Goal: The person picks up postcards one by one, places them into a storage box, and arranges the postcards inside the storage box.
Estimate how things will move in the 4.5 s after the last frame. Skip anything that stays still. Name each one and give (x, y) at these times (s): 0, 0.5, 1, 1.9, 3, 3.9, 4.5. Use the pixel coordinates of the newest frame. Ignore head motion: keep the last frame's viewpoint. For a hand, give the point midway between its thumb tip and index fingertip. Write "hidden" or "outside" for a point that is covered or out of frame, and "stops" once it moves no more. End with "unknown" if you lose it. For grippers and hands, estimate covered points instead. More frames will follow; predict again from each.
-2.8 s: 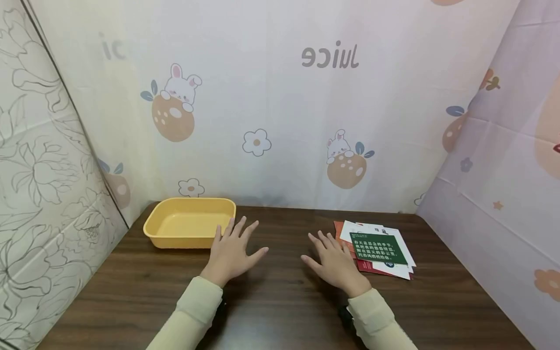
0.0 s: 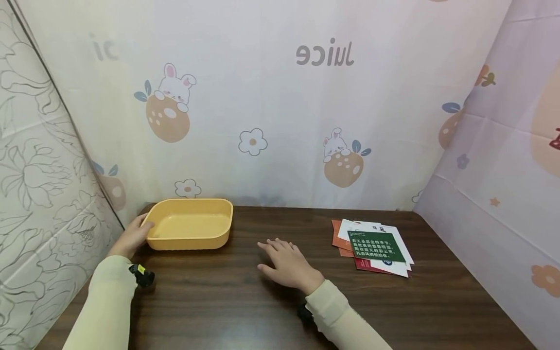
yellow plastic storage box: hidden hidden (193, 227) (209, 235) (236, 246) (271, 260) (281, 264)

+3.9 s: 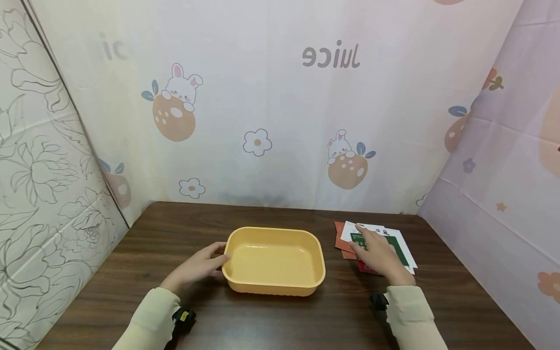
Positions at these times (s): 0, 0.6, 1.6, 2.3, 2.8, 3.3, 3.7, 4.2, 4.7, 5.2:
yellow plastic storage box: (274, 261) (284, 265) stops
green postcard with white text: (381, 248) (381, 248) (375, 250) (376, 250) (377, 249) (379, 248) (377, 244) (361, 235) (342, 226) (325, 227)
right hand: (362, 235) (370, 235) (378, 244) (379, 246) (379, 244) (383, 234) (382, 224) (370, 214) (354, 207) (336, 208)

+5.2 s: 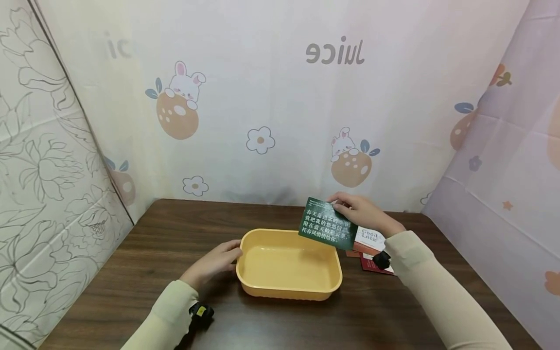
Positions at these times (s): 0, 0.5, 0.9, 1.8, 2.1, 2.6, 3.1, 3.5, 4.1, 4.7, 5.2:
green postcard with white text: (328, 225) (315, 233) (309, 237) (290, 255) (287, 262) (290, 266) (290, 270) stops
right hand: (339, 206) (322, 214) (314, 217) (295, 237) (293, 243) (294, 248) (293, 254) (293, 259) (293, 260) (299, 249) (315, 236)

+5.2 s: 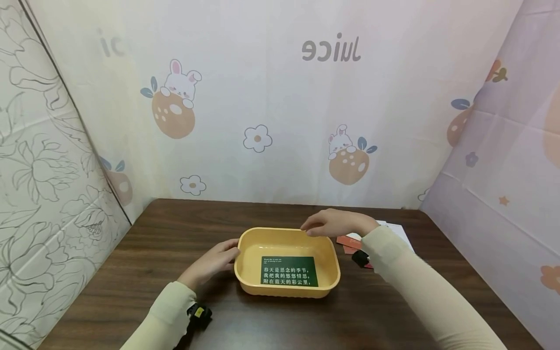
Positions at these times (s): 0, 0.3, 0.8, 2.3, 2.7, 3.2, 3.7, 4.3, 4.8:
white Good Luck postcard: (357, 235) (357, 235) (357, 235) (365, 233) (365, 232) (366, 230) (368, 229) (367, 224) (360, 221)
right hand: (314, 234) (328, 228) (352, 225) (378, 234) (378, 235) (379, 229) (386, 218) (388, 212) (381, 209)

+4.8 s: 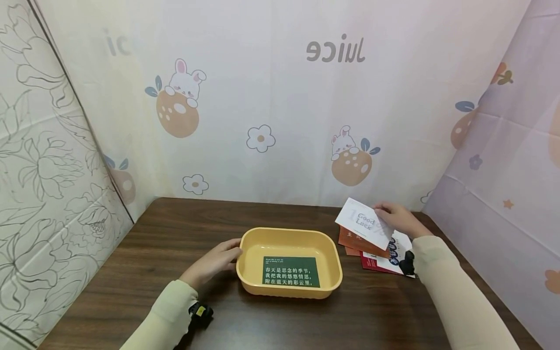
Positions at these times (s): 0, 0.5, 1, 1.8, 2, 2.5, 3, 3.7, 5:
white Good Luck postcard: (364, 223) (353, 222) (334, 226) (301, 241) (296, 246) (291, 259) (290, 266) stops
right hand: (383, 210) (370, 210) (347, 212) (311, 225) (305, 230) (301, 242) (301, 251) (300, 257) (313, 236)

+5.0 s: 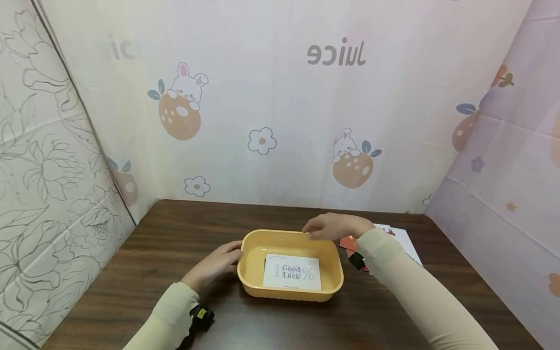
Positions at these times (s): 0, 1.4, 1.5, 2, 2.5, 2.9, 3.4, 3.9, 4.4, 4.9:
orange postcard with white text: (349, 242) (349, 242) (349, 242) (349, 242) (362, 238) stops
right hand: (314, 238) (359, 226) (361, 227) (369, 232) (375, 237) (379, 240) (379, 239) (376, 239) (376, 240) (376, 234)

